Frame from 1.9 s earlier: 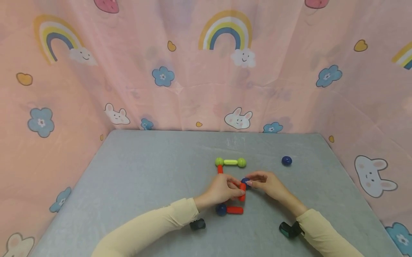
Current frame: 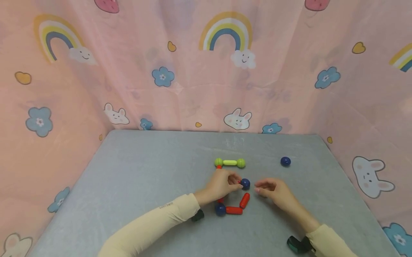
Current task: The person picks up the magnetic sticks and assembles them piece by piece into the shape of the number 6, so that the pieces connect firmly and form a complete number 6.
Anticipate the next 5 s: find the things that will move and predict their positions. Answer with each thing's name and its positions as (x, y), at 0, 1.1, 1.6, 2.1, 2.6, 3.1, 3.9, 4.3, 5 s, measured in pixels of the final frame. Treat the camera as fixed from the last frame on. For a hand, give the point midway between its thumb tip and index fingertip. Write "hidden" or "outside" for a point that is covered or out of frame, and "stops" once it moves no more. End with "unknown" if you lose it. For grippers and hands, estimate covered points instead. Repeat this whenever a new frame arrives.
right hand: (259, 186) (251, 201) (253, 199) (253, 197) (255, 195) (255, 194) (252, 194) (253, 194) (256, 192)

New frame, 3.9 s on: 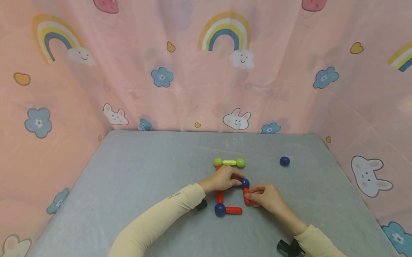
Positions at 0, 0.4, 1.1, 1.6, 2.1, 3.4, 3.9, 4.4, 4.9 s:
dark blue magnetic ball: (285, 161) (285, 161) (285, 161) (285, 161) (285, 161) (285, 162) (282, 168) (272, 181) (261, 197)
left hand: (249, 180) (249, 180) (248, 179) (242, 185) (237, 202) (234, 207) stops
right hand: (252, 194) (252, 194) (255, 191) (277, 172) (296, 158) (290, 159) (287, 164) (276, 177) (266, 194)

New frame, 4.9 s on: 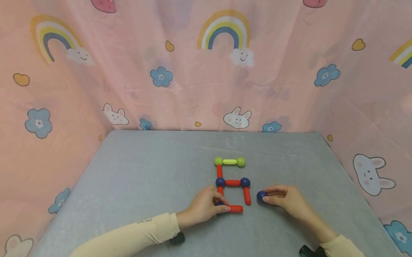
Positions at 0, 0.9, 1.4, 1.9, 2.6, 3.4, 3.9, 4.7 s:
dark blue magnetic ball: (262, 196) (249, 208) stops
left hand: (234, 207) (235, 207) (235, 207) (238, 200) (255, 188) (253, 192) (253, 192) (233, 160)
right hand: (267, 194) (254, 205) stops

